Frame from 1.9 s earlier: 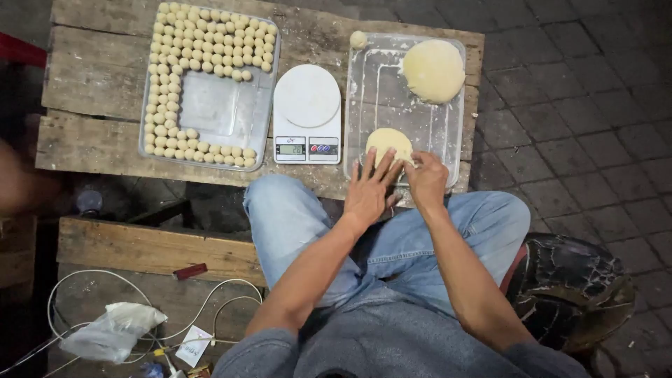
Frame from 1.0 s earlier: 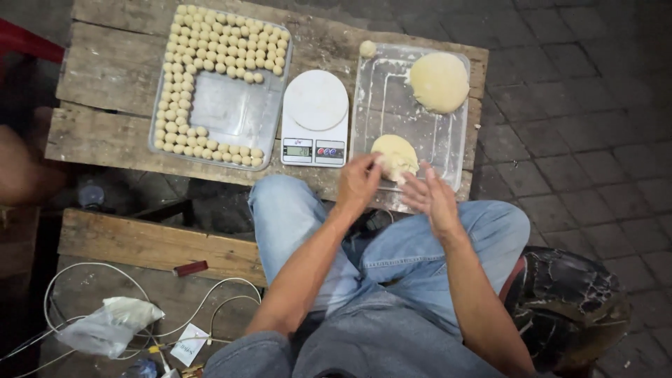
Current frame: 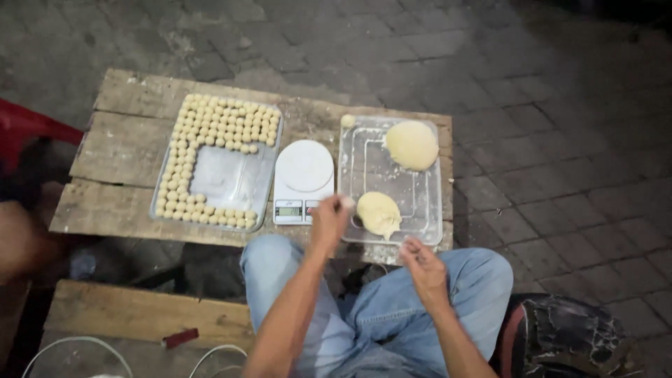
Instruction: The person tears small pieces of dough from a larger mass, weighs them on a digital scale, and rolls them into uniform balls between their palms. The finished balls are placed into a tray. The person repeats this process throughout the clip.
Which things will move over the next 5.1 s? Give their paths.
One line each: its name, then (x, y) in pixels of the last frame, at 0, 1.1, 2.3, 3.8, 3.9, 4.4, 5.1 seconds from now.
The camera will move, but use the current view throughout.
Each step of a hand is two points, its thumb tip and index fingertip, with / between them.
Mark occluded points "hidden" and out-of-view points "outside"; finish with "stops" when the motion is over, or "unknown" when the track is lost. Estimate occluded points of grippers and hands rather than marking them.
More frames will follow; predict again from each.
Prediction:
small dough piece: (346, 203) (380, 246) (384, 248) (383, 241) (385, 243) (370, 243) hidden
left hand: (346, 203)/(347, 203) (384, 244)/(385, 244) (382, 243)/(382, 241) (380, 243)/(380, 235) (380, 243)/(383, 239) (375, 233)/(378, 233) (348, 224)/(350, 208)
right hand: (401, 251)/(406, 240) (380, 250)/(381, 243) (385, 254)/(390, 243) (385, 246)/(389, 240) (388, 246)/(394, 240) (365, 251)/(368, 245) (348, 244)/(349, 220)

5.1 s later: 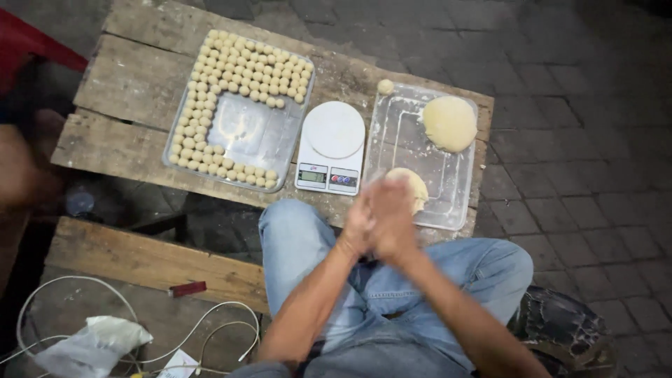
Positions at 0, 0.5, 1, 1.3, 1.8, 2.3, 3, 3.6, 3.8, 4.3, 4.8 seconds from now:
small dough piece: hidden hidden hidden (347, 188) (223, 138) hidden hidden hidden hidden hidden hidden
small dough piece: hidden hidden hidden hidden hidden hidden hidden (418, 212) (428, 207) (369, 160) (360, 155)
left hand: (375, 196)/(378, 179) (365, 169)/(397, 162) (356, 208)/(369, 184) (358, 190)/(358, 180) (232, 142)/(229, 130) (213, 152)/(229, 134) (380, 203)/(395, 177) (405, 226)/(415, 193) (415, 224)/(417, 193) (366, 168)/(362, 153) (366, 170)/(360, 155)
right hand: (373, 217)/(377, 192) (342, 255)/(340, 211) (365, 206)/(373, 168) (420, 208)/(438, 181) (443, 224)/(450, 209) (442, 225)/(447, 213) (414, 196)/(428, 187) (422, 213)/(427, 206) (437, 212)/(438, 202) (451, 213)/(438, 210) (450, 226)/(442, 221)

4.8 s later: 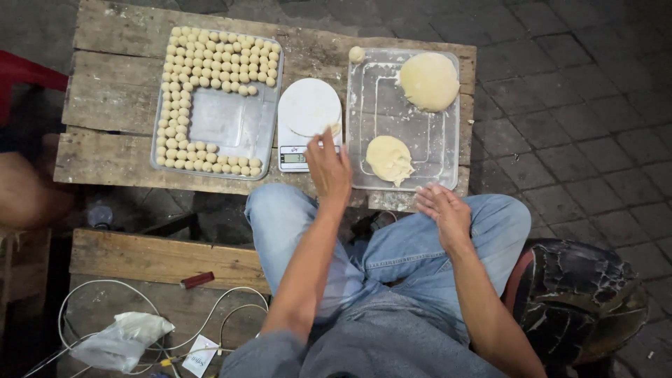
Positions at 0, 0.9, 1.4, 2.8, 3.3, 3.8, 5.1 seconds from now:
small dough piece: (332, 130) (317, 125) (364, 158) (394, 193) (386, 195) hidden hidden
left hand: (341, 145)/(332, 130) (338, 157)/(330, 146) (364, 160)/(362, 153) (396, 195)/(392, 193) (375, 193)/(378, 180) (365, 200)/(380, 182) (376, 212)/(397, 208)
right hand: (435, 189)/(429, 184) (432, 191)/(428, 185) (413, 199)/(414, 190) (397, 196)/(401, 189) (387, 201)/(393, 189) (373, 229)/(379, 181) (381, 211)/(382, 159)

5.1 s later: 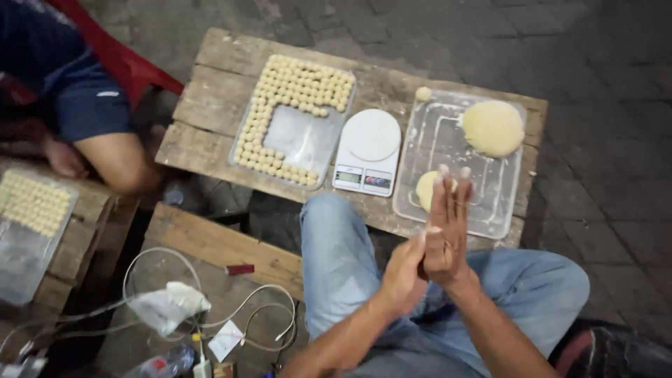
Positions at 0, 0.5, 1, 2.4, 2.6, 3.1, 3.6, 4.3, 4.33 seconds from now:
small dough piece: hidden hidden hidden (451, 205) (458, 208) (465, 224) (418, 170) (373, 131) (375, 131)
left hand: (422, 233)/(444, 235) (416, 221)/(420, 215) (278, 160)/(279, 148) (412, 214)/(433, 186) (427, 224)/(452, 201) (427, 214)/(443, 190) (418, 177)/(421, 171) (373, 132)/(367, 120) (374, 133)/(369, 123)
right hand: (428, 232)/(439, 184) (411, 217)/(415, 175) (483, 227)/(493, 211) (446, 211)/(454, 199) (451, 211)/(456, 203) (471, 224)/(478, 218) (482, 212)/(486, 204) (478, 230)/(478, 223) (477, 230)/(476, 223)

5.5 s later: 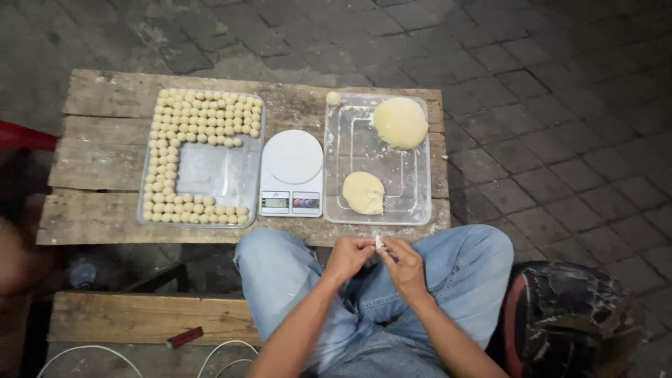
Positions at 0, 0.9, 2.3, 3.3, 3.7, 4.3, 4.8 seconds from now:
small dough piece: (379, 243) (371, 233) hidden (212, 201) hidden hidden hidden
left hand: (374, 249)/(376, 244) (373, 230)/(376, 249) (334, 238)/(349, 208) (220, 195)/(219, 187) (214, 205)/(194, 181) (344, 220)/(343, 208) (344, 219)/(345, 211)
right hand: (380, 249)/(383, 238) (373, 247)/(371, 243) (351, 303)/(345, 254) (396, 240)/(395, 219) (396, 229)/(397, 220) (354, 193)/(362, 172) (371, 208)/(383, 196)

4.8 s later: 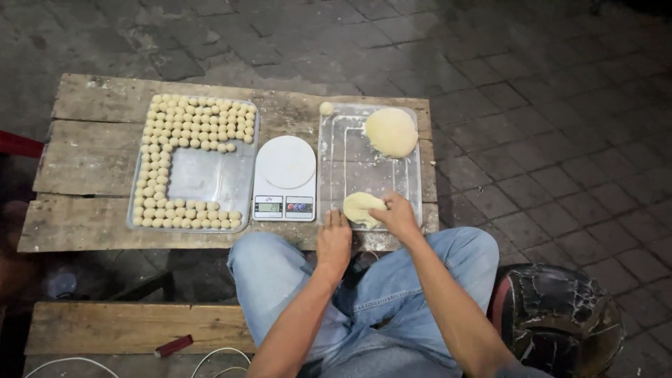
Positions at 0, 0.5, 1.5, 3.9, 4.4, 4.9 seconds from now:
flattened dough lump: (363, 209) (479, 183) (346, 177) (368, 191) stops
plastic bag of flour: outside outside outside hidden hidden (230, 314)
right hand: (368, 212)/(379, 201) (476, 192)/(501, 184) (351, 181)/(360, 157) (368, 211)/(370, 198) (366, 217)/(371, 202) (349, 249)/(344, 225)

